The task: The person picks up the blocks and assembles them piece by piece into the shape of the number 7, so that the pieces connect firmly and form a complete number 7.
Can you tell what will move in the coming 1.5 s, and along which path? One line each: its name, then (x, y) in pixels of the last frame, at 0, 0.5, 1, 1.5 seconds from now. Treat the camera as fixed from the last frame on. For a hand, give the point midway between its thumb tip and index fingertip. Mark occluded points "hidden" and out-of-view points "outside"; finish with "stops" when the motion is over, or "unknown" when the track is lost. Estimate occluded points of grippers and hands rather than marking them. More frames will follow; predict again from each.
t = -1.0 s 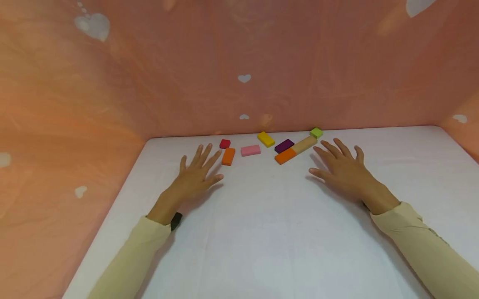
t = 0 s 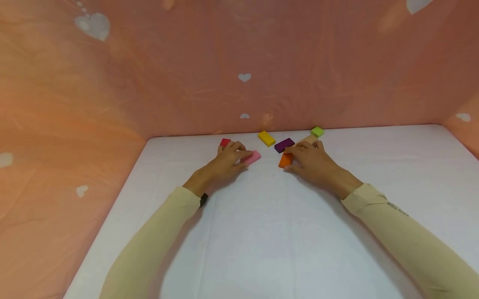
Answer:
pink rectangular block: (252, 158) (252, 159) (252, 161) (253, 174)
left hand: (249, 160) (250, 160) (251, 161) (254, 175)

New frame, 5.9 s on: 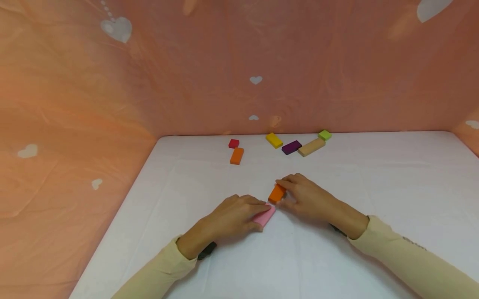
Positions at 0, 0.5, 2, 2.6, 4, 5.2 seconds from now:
right hand: (274, 193) (273, 197) (280, 181) (289, 149) (287, 150) (284, 154)

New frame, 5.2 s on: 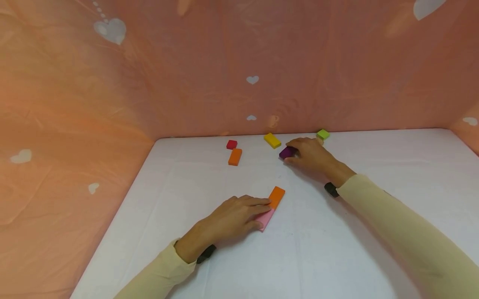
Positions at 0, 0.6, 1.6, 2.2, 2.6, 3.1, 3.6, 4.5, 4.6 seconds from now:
purple rectangular block: (288, 152) (285, 161) (284, 180) stops
right hand: (283, 154) (280, 162) (279, 184) (282, 184) (281, 185) (281, 186) (282, 186) (298, 166) (302, 161)

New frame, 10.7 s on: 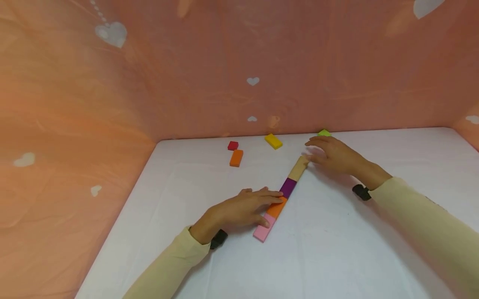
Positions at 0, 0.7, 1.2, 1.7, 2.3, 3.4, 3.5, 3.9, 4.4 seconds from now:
small lime green block: (324, 133) (323, 137) (325, 138) (323, 141) (315, 148) (308, 155) stops
right hand: (304, 152) (319, 140) (320, 140) (319, 143) (311, 149) (304, 159) (304, 159) (305, 157) (307, 156)

